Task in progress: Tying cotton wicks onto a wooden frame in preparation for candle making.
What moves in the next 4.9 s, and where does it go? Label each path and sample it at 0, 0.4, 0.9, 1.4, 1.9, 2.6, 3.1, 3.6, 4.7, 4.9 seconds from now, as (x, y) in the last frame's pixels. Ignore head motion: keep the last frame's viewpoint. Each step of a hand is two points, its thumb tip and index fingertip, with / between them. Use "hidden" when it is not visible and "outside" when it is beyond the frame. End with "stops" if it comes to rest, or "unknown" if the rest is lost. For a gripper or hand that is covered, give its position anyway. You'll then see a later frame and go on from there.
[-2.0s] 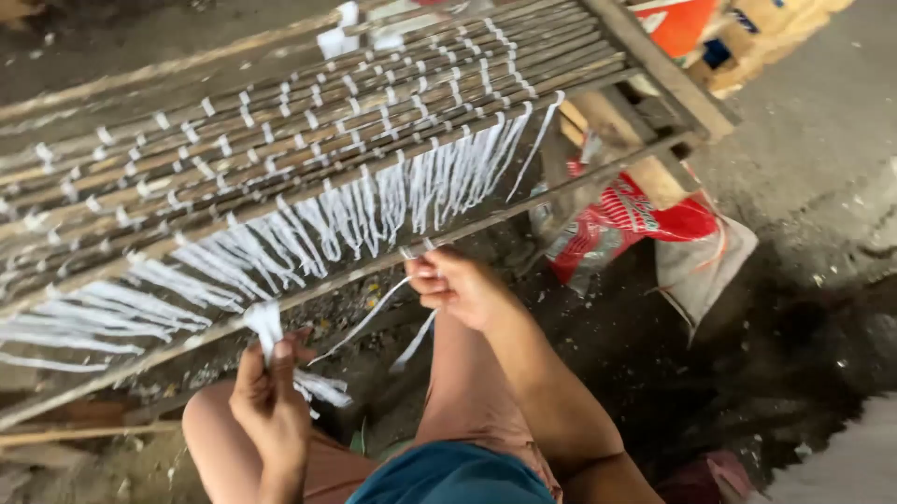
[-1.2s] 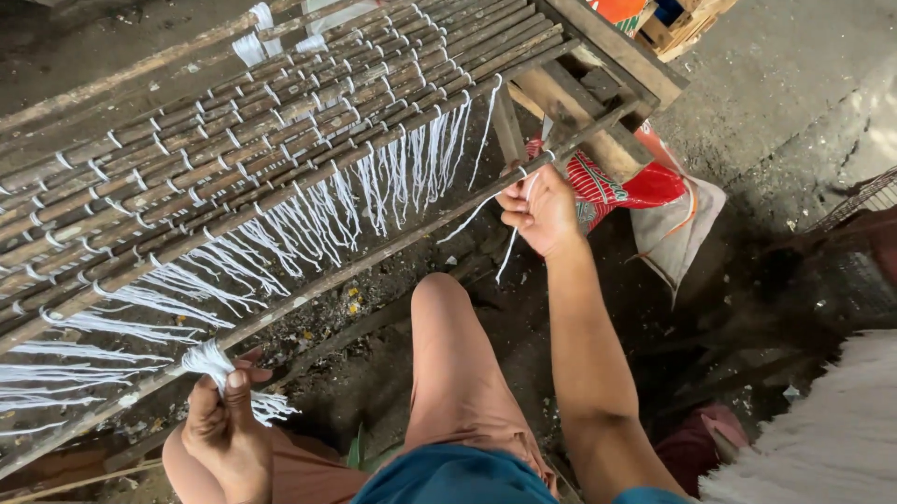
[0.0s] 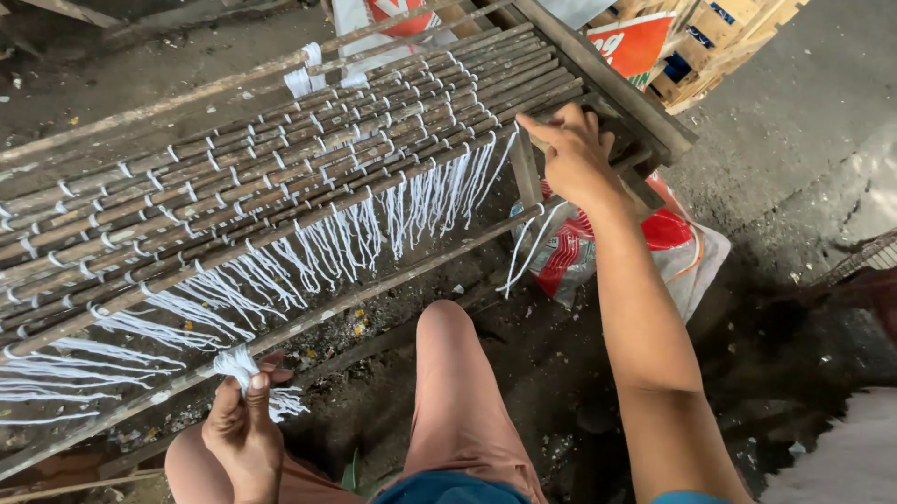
bundle of white cotton wicks: (244, 372) (262, 366) (255, 353) (259, 351) (250, 356) (245, 358) (218, 372) (227, 369) (241, 358) (243, 360)
pair of white cotton wicks: hidden hidden hidden (242, 369) (279, 357) (264, 365) (469, 275) (465, 261) (482, 253) (482, 253)
left hand: (262, 379)/(272, 373) (274, 378)/(276, 371) (258, 377)/(272, 367) (258, 380)/(276, 370) (243, 382)/(263, 378) (249, 378)/(260, 386) (230, 379)/(248, 372) (242, 381)/(257, 395) (239, 390)/(251, 372) (245, 393)/(255, 381)
right hand: (556, 157)/(521, 118) (444, 294)/(426, 302) (277, 336)/(272, 335) (287, 352)/(291, 355) (333, 323)/(335, 326) (286, 339)/(274, 347) (481, 234)/(477, 255) (429, 300)/(430, 327) (258, 371)/(255, 354) (270, 349)/(268, 349)

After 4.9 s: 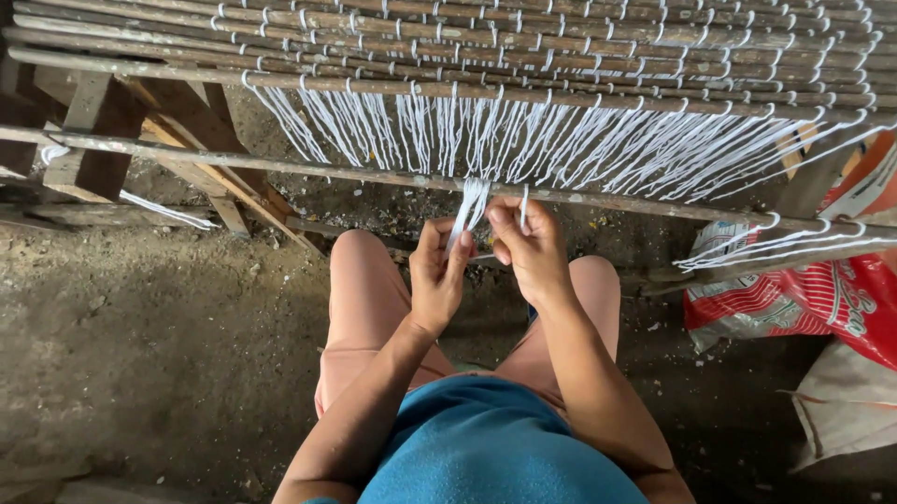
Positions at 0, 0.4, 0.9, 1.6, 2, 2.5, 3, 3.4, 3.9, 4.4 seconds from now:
bundle of white cotton wicks: (471, 207) (470, 207) (466, 204) (454, 203) (464, 204) (464, 202) (463, 203) (462, 204) (460, 207) (450, 200)
pair of white cotton wicks: (523, 213) (513, 217) (512, 227) (666, 247) (652, 242) stops
pair of white cotton wicks: hidden hidden hidden hidden hidden (494, 226) (503, 247) (506, 246) (508, 250) (546, 245)
left hand: (459, 234)/(468, 230) (456, 233)/(472, 233) (457, 234)/(466, 238) (452, 221)/(466, 226) (444, 228)/(452, 215) (439, 222)/(463, 234) (444, 219)/(466, 218) (455, 222)/(469, 216) (452, 232)/(463, 230) (441, 228)/(454, 226)
right hand: (492, 212)/(488, 211) (497, 220)/(496, 206) (516, 200)/(489, 203) (689, 212)/(627, 234) (477, 295)/(476, 305) (491, 212)/(492, 214) (508, 203)/(514, 191) (493, 201)/(483, 185) (498, 211)/(497, 208) (567, 206)/(528, 221)

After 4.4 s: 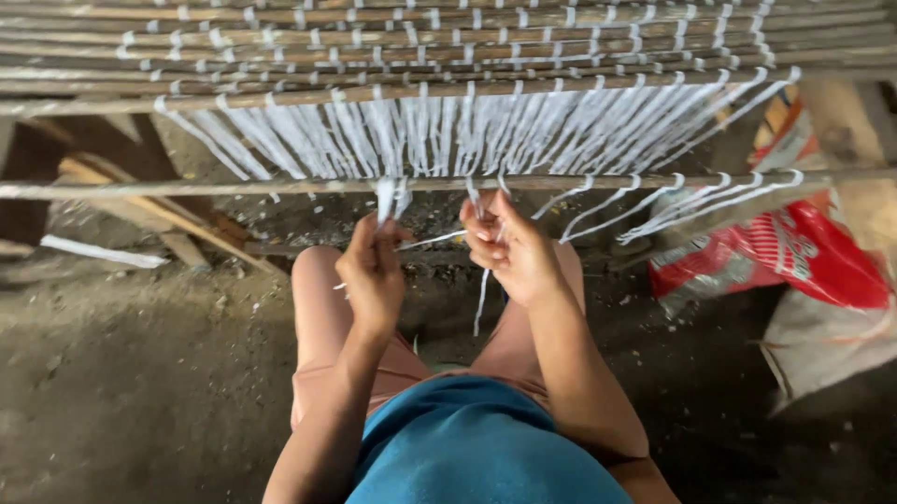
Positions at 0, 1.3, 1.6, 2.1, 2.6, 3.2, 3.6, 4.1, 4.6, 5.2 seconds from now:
bundle of white cotton wicks: (388, 202) (387, 214) (388, 215) (388, 207) (345, 209) (348, 209) (348, 205) (347, 214) (328, 212) (321, 216)
pair of white cotton wicks: (479, 231) (478, 213) (478, 213) (478, 213) (478, 213) (478, 213) (478, 213) (478, 213) hidden hidden
left hand: (384, 230)/(396, 226) (387, 239)/(396, 243) (389, 236)/(398, 239) (380, 240)/(395, 237) (327, 234)/(350, 231) (337, 232)/(351, 230) (340, 227)/(356, 225) (337, 237)/(352, 231) (298, 227)/(306, 227) (299, 241)/(310, 242)
right hand: (501, 192)/(467, 212) (448, 304)/(458, 292) (499, 294)/(488, 303) (393, 214)/(389, 208) (360, 214)/(357, 209) (393, 206)/(378, 214) (447, 189)/(417, 217) (409, 314)/(421, 309) (351, 208)/(347, 207) (340, 218)/(348, 213)

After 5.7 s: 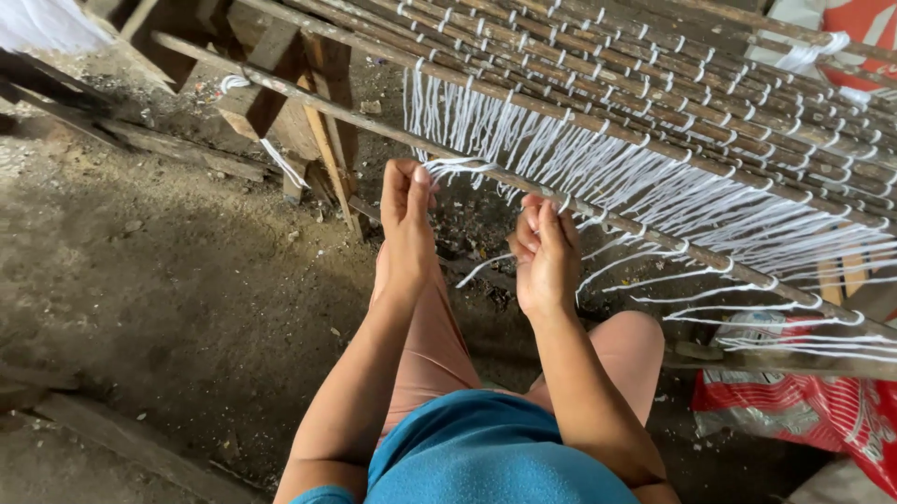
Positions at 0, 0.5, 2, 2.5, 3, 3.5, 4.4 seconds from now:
bundle of white cotton wicks: (451, 167) (447, 190) (445, 190) (445, 185) (390, 158) (402, 169) (368, 135)
left hand: (418, 171)/(429, 179) (447, 210)/(449, 212) (426, 212)/(438, 218) (431, 218)/(432, 222) (371, 176)/(378, 175) (394, 203)/(397, 203) (332, 149)/(340, 149)
right hand: (552, 199)/(526, 202) (461, 178)/(465, 179) (475, 261)/(472, 272) (440, 201)/(425, 196) (437, 234)/(429, 246) (404, 194)/(394, 215) (438, 184)/(419, 189)

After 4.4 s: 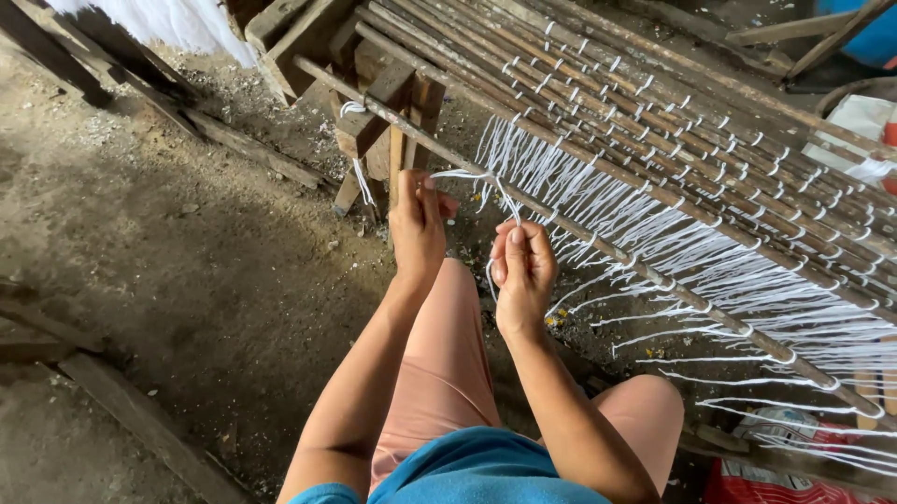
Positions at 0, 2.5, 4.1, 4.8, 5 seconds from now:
bundle of white cotton wicks: (895, 168) (895, 168) (613, 324) (607, 299) (607, 312)
long wooden rod: (750, 92) (750, 92) (627, 238) (672, 313) (636, 284)
left hand: (424, 182)/(431, 183) (414, 153)/(413, 157) (681, 319)/(695, 301) (675, 307)/(659, 327) (670, 329)/(662, 321)
right hand: (516, 231)/(497, 233) outside outside outside outside

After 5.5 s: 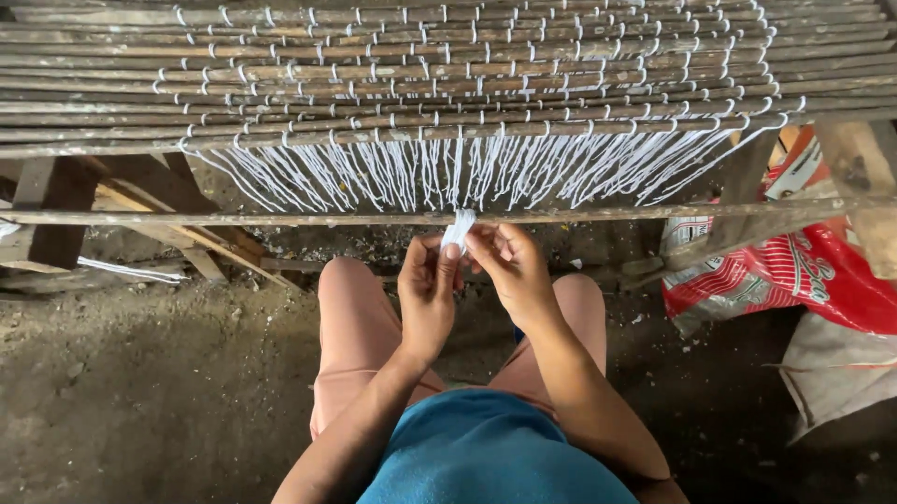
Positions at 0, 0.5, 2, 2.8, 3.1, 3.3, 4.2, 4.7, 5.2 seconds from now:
bundle of white cotton wicks: (457, 235) (452, 233) (455, 244) (401, 240) (396, 242) (400, 244) (450, 233) (450, 231) (457, 231)
pair of white cotton wicks: hidden (476, 244) (472, 260) (751, 257) (797, 255) (762, 239) (744, 232) stops
left hand: (452, 247)/(461, 246) (430, 246)/(440, 241) (448, 278)/(454, 282) (422, 268)/(436, 263) (422, 264)/(435, 262) (428, 272)/(437, 262) (448, 262)/(466, 260) (432, 260)/(452, 258) (443, 266)/(461, 266)
right hand: (466, 241)/(463, 235) (497, 238)/(489, 240) (514, 222)/(505, 214) (735, 214)/(721, 232) (788, 213)/(772, 235) (744, 231)/(698, 245) (450, 250)/(450, 249) (488, 240)/(483, 233) (464, 242)/(461, 243)

